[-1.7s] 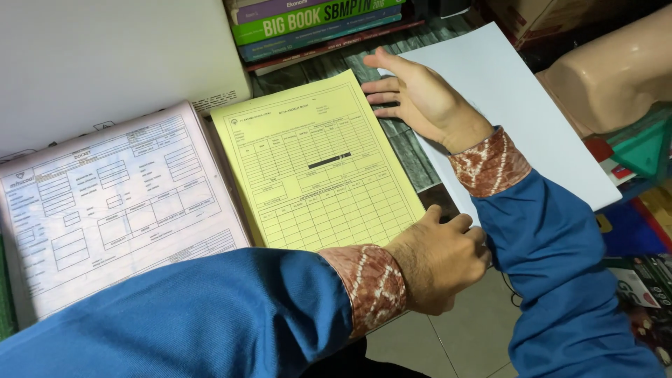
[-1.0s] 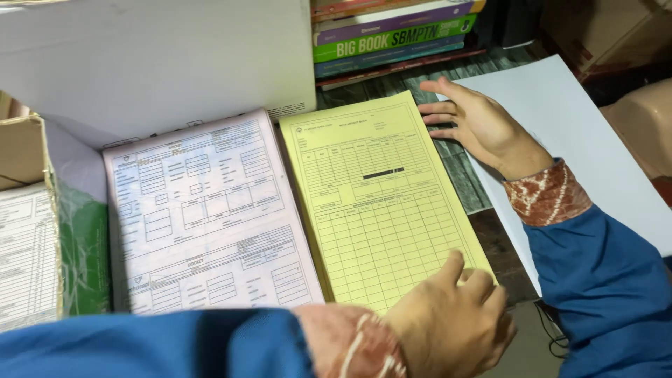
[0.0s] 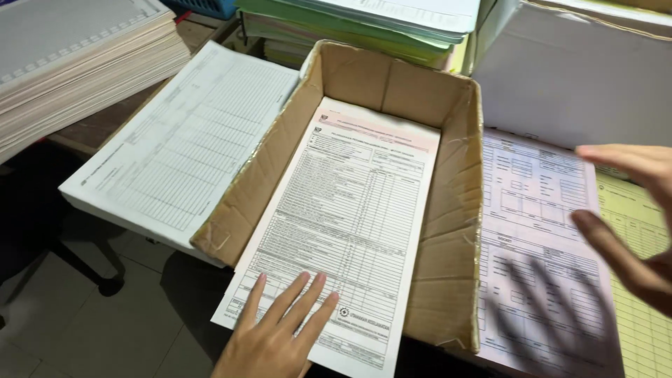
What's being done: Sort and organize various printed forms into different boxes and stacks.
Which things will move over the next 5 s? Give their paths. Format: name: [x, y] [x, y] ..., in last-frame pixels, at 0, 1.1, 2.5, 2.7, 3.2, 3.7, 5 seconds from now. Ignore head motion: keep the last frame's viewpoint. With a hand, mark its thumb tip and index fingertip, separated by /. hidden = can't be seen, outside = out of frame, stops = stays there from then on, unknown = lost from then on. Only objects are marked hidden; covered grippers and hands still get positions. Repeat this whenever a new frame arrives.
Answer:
white checklist form: [338, 239] [160, 149] [198, 147] [204, 150] [203, 150] [202, 152] [201, 130]
pink checklist form: [383, 124] [383, 124] [383, 124] [383, 124] [383, 124] [383, 124] [309, 197]
left hand: [319, 347]/[336, 297] [46, 176]/[51, 174] [87, 171]/[69, 142] [90, 186]/[83, 142] [89, 176]/[79, 144] [92, 175]/[87, 147] [285, 316]/[294, 286]
right hand: [546, 218]/[551, 160] [268, 142]/[264, 81] [238, 68]/[243, 49] [254, 79]/[250, 52] [262, 81]/[244, 44] [302, 100]/[251, 70] [391, 166]/[355, 123]

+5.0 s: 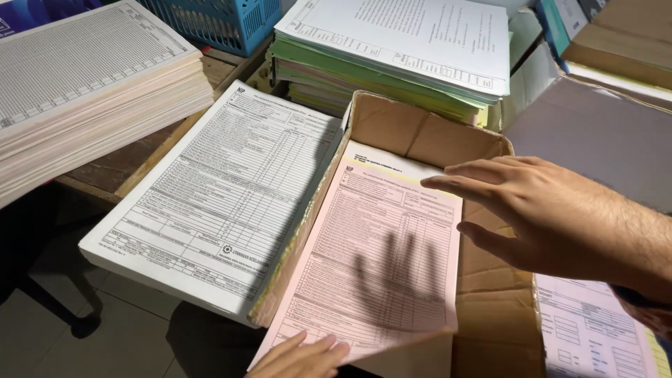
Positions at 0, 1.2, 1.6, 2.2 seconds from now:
pink checklist form: [373, 257] [603, 320] outside [622, 310]
right hand: [461, 229]/[423, 184] outside outside outside

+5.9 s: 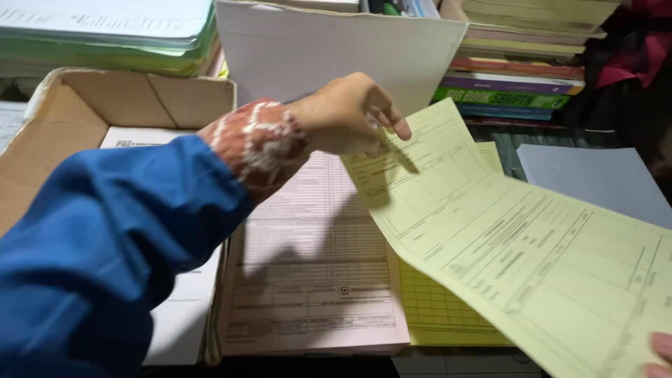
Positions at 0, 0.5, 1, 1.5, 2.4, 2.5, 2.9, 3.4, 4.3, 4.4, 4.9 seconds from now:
yellow two-part form: [509, 236] [496, 231] [477, 231] [473, 232] [472, 234] [476, 233] [471, 235] [348, 177] stops
white form with signature lines: [184, 299] [184, 299] [184, 299] [184, 299] [184, 299] [184, 299] [184, 299] [184, 299] [127, 252] [112, 252] outside
left hand: [373, 149]/[403, 143] [440, 144]/[469, 149] [420, 149]/[433, 152] [423, 161]/[445, 148] [496, 165]/[516, 145] [499, 164]/[505, 152] [497, 171]/[504, 151] [456, 264]/[454, 220] [131, 365]/[134, 343] [94, 364]/[119, 339] outside

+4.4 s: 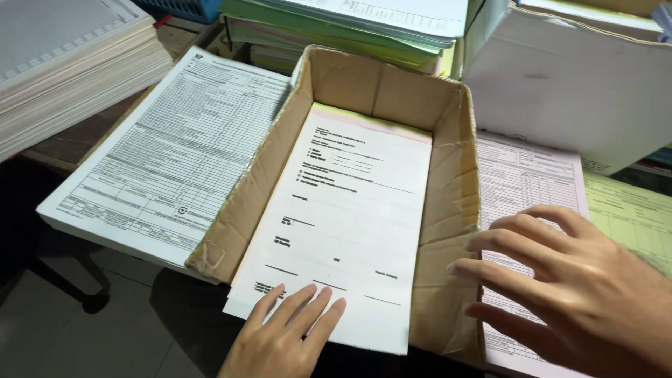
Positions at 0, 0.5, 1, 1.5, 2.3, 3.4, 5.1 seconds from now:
white form with signature lines: [341, 223] [290, 211] [79, 119] [170, 150] [182, 168] [171, 157] [171, 157]
pink form with sections: [373, 123] [373, 123] [373, 123] [373, 123] [373, 123] [284, 200] [559, 268]
left hand: [319, 320]/[339, 304] [282, 336]/[291, 276] outside/[9, 210] [70, 225]/[105, 201] [56, 198]/[22, 177] [268, 287]/[283, 280] outside/[518, 367]
right hand: [471, 311]/[454, 268] [372, 285]/[342, 227] [204, 136]/[163, 66] [208, 140]/[173, 78] [226, 93]/[235, 68] [270, 125]/[252, 70] [659, 325]/[651, 307]

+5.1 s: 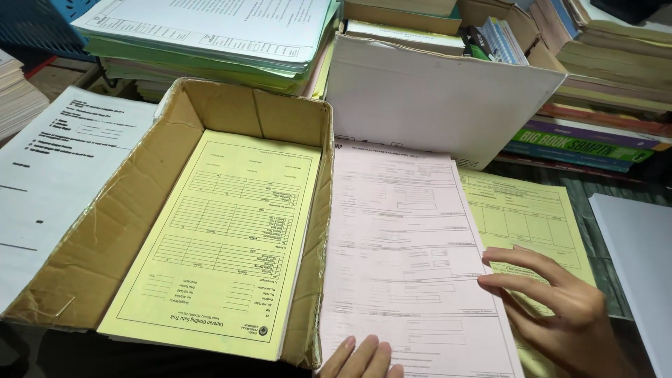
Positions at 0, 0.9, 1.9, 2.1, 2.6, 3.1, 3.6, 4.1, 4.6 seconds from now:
pink form with sections: [407, 257] [421, 288] stops
yellow grading report form: [223, 231] [223, 231] [259, 278] [319, 260] [644, 280] [600, 294] [540, 281] [540, 288] [523, 295]
right hand: [494, 296]/[483, 281] [475, 377]/[459, 292] [312, 229]/[282, 204] [382, 203]/[371, 187] unknown

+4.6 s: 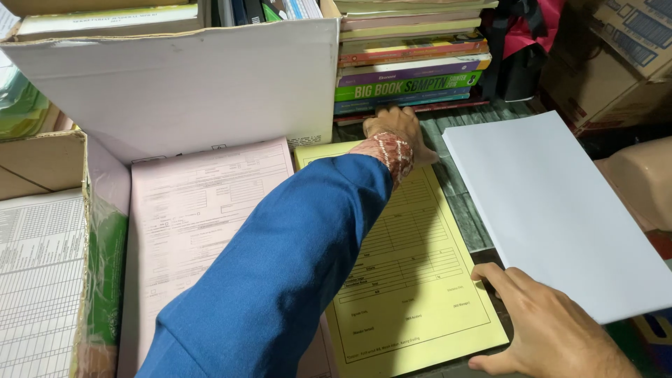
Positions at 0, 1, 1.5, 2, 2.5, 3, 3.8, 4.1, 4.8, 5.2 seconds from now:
yellow grading report form: [404, 257] [374, 234] [374, 234] [374, 234] [374, 234] hidden hidden hidden hidden hidden
white grid table form: [40, 283] [40, 283] [40, 283] outside outside outside outside outside outside outside
left hand: [440, 159]/[404, 122] [355, 329]/[327, 284] outside outside unknown
right hand: [471, 371]/[475, 277] [467, 359]/[476, 278] outside/[235, 359] outside outside outside outside outside outside outside

